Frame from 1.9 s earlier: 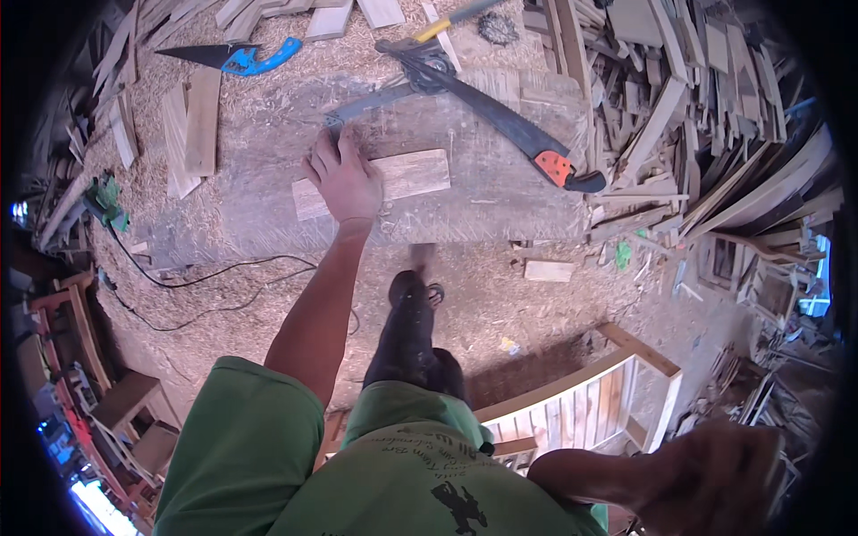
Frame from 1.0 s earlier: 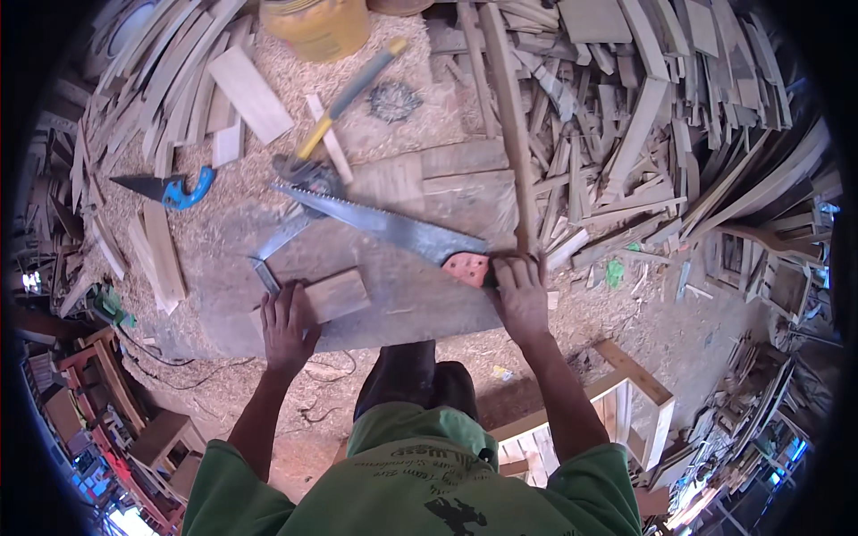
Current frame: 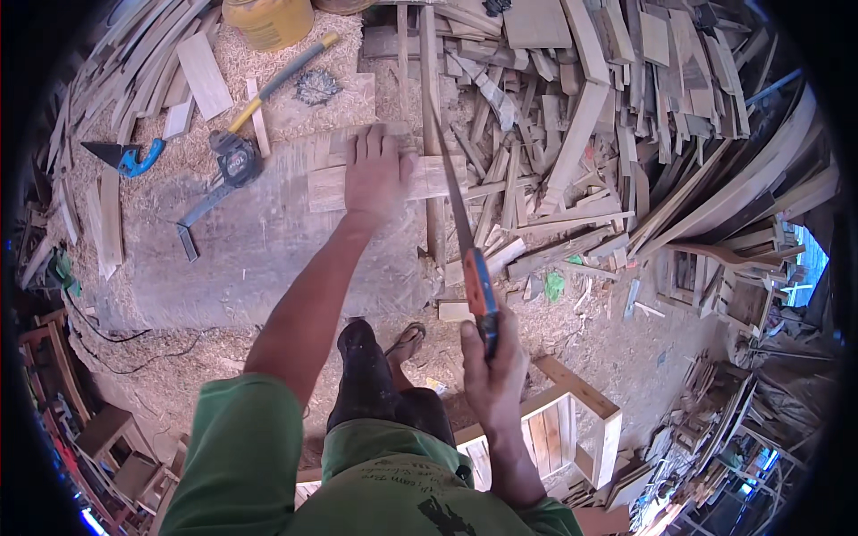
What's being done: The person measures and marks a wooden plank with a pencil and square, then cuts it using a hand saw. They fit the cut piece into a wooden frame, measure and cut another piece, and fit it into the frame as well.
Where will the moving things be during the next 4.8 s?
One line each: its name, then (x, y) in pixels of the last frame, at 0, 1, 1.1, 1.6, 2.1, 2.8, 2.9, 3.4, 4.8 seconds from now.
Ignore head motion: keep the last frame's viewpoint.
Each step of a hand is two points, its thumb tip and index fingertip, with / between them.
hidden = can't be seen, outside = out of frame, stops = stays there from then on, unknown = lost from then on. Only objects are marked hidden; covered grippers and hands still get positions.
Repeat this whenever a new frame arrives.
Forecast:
hand saw with orange and black handle: (464, 234) (451, 238) (453, 213) (451, 221) (453, 245) (445, 207) (450, 258) (443, 218) (431, 154)
left hand: (415, 160)/(396, 140) (416, 162)/(391, 145) (423, 162)/(398, 144) (424, 160)/(401, 142) (422, 160)/(399, 144) (411, 207)/(400, 146) stops
right hand: (468, 327)/(492, 293) (482, 321)/(477, 306) (478, 286)/(472, 279) (474, 294)/(468, 293) (470, 309)/(469, 305) (466, 279)/(463, 286) (478, 337)/(474, 337) (471, 292)/(468, 295) (453, 219)/(457, 231)

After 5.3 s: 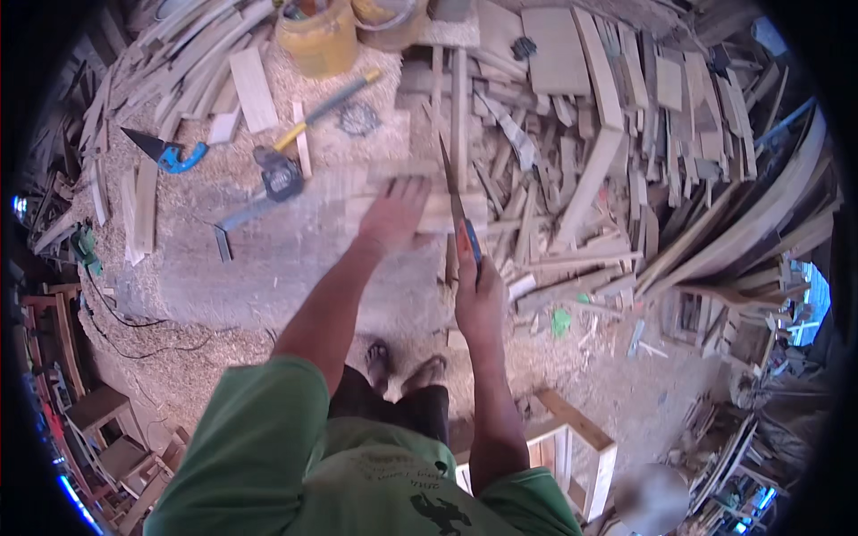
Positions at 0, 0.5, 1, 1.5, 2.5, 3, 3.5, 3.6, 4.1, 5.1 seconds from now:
hand saw with orange and black handle: (457, 210) (458, 205) (454, 206) (454, 217) (453, 254) (455, 261) (457, 276) (460, 325) stops
right hand: (470, 262)/(469, 278) (467, 270)/(468, 280) (467, 272)/(469, 284) (463, 281)/(464, 283) (459, 315)/(462, 316) (460, 327)/(463, 326) (461, 335)/(463, 336) (462, 387)/(468, 379) (461, 391)/(466, 382) (459, 378)/(462, 373)

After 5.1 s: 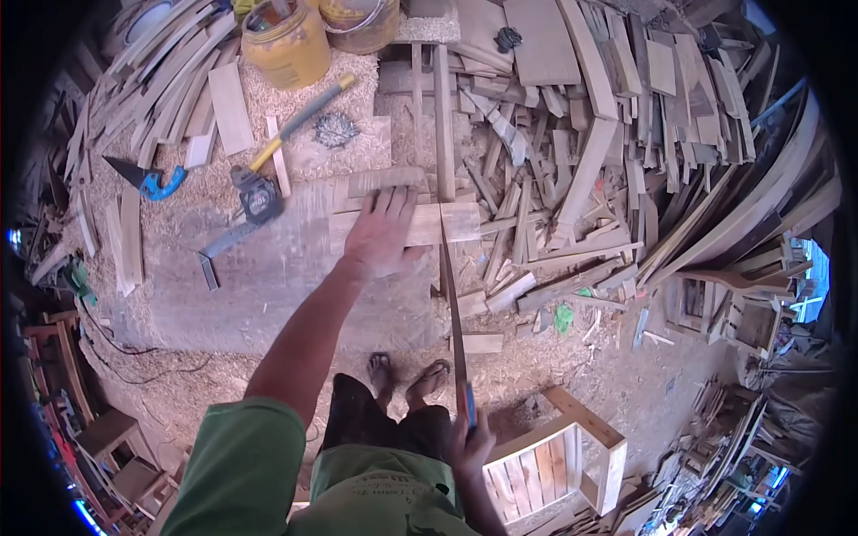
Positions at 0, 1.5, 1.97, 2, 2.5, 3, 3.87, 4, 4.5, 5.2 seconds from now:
hand saw with orange and black handle: (457, 335) (459, 298) (459, 305) (456, 277) (450, 273) (452, 269) (452, 249) (464, 327) (463, 338) (458, 235)
right hand: (459, 395)/(463, 389) (462, 361)/(464, 363) (460, 378)/(466, 376) (456, 347)/(463, 348) (450, 337)/(458, 338) (446, 327)/(461, 320) (447, 316)/(459, 314) (460, 405)/(474, 389) (463, 410)/(478, 389) (455, 295)/(460, 300)

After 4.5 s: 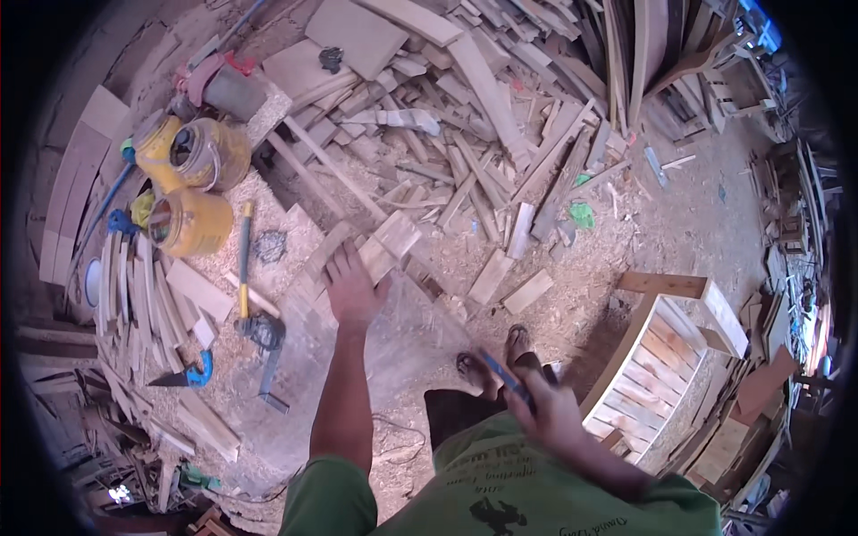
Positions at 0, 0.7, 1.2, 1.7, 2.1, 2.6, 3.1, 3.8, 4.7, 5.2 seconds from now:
hand saw with orange and black handle: (453, 324) (391, 252) (388, 254) (386, 265) (421, 314) (431, 324) (429, 310) (412, 268) (335, 272) (326, 267)
short pale wooden plank: (367, 265) (374, 259) (373, 263) (370, 269) (368, 271) (367, 269) (366, 267) (364, 278) (327, 394) (279, 440)
left hand: (386, 277)/(344, 241) (390, 271)/(349, 236) (392, 271)/(351, 236) (398, 268)/(354, 238) (399, 271)/(354, 240) (393, 274)/(350, 241) (389, 278)/(346, 244) (397, 282)/(354, 245) (361, 377)/(311, 360) (245, 411)/(219, 420)
right hand: (494, 379)/(496, 354) (427, 295)/(441, 292) (433, 298)/(443, 295) (442, 307)/(455, 300) (487, 354)/(495, 347) (502, 377)/(508, 366) (500, 381)/(506, 360) (450, 316)/(461, 309) (403, 313)/(390, 280) (392, 333)/(373, 304)

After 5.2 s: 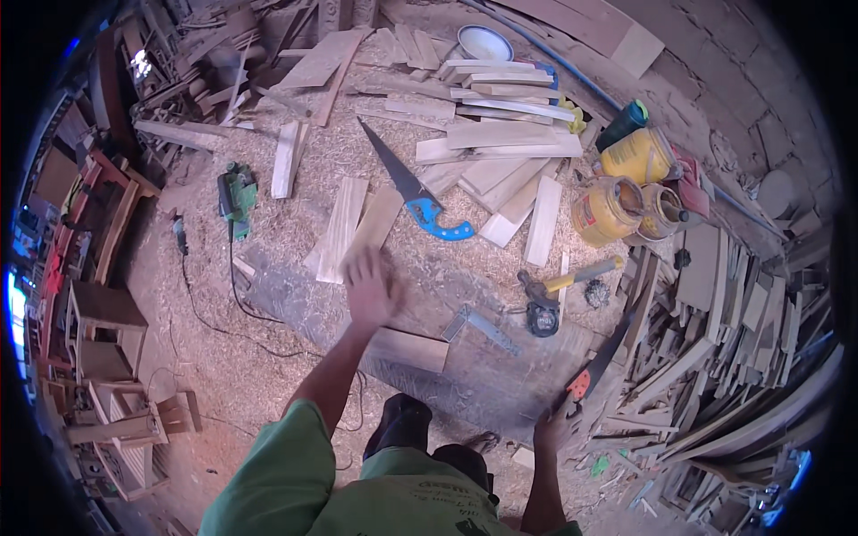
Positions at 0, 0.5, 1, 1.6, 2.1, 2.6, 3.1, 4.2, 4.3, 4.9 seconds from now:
long pale wooden plank: (373, 229) (371, 254) (445, 339) (509, 370) (526, 385) (506, 374) (513, 378) (509, 392) (507, 395) (504, 369)
metal try square: (483, 326) (483, 326) (500, 365) (501, 424) (534, 425) (545, 387) (547, 394) (550, 389) (550, 390) (541, 353)
left hand: (407, 287)/(378, 250) (366, 271)/(366, 263) (422, 350)/(438, 343) (478, 379)/(511, 351) (522, 412)/(544, 400) (533, 365)/(546, 352) (543, 372)/(552, 358) (517, 403)/(530, 388) (516, 406)/(528, 390) (514, 362)/(519, 352)
right hand: (551, 410)/(576, 391) (497, 355)/(507, 333) (492, 398)/(506, 390) (486, 442)/(491, 442) (510, 441)/(506, 440) (611, 480)/(619, 463) outside outside stops

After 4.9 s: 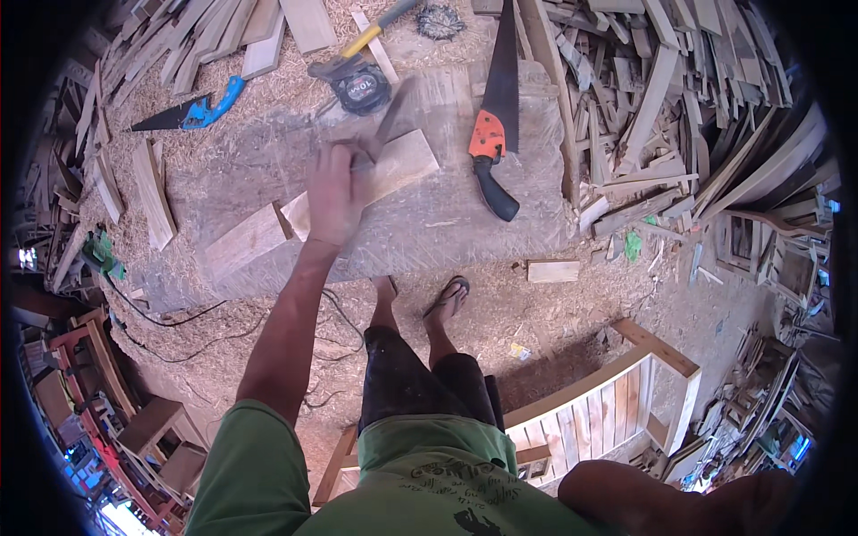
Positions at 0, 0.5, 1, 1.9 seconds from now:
metal try square: (382, 129) (411, 149) (424, 184) (427, 184)
yellow pencil: hidden (698, 287) (518, 215) (445, 164)
left hand: (360, 165)/(354, 149) (376, 131)/(367, 127) (407, 156)/(398, 136) (415, 155)/(399, 140)

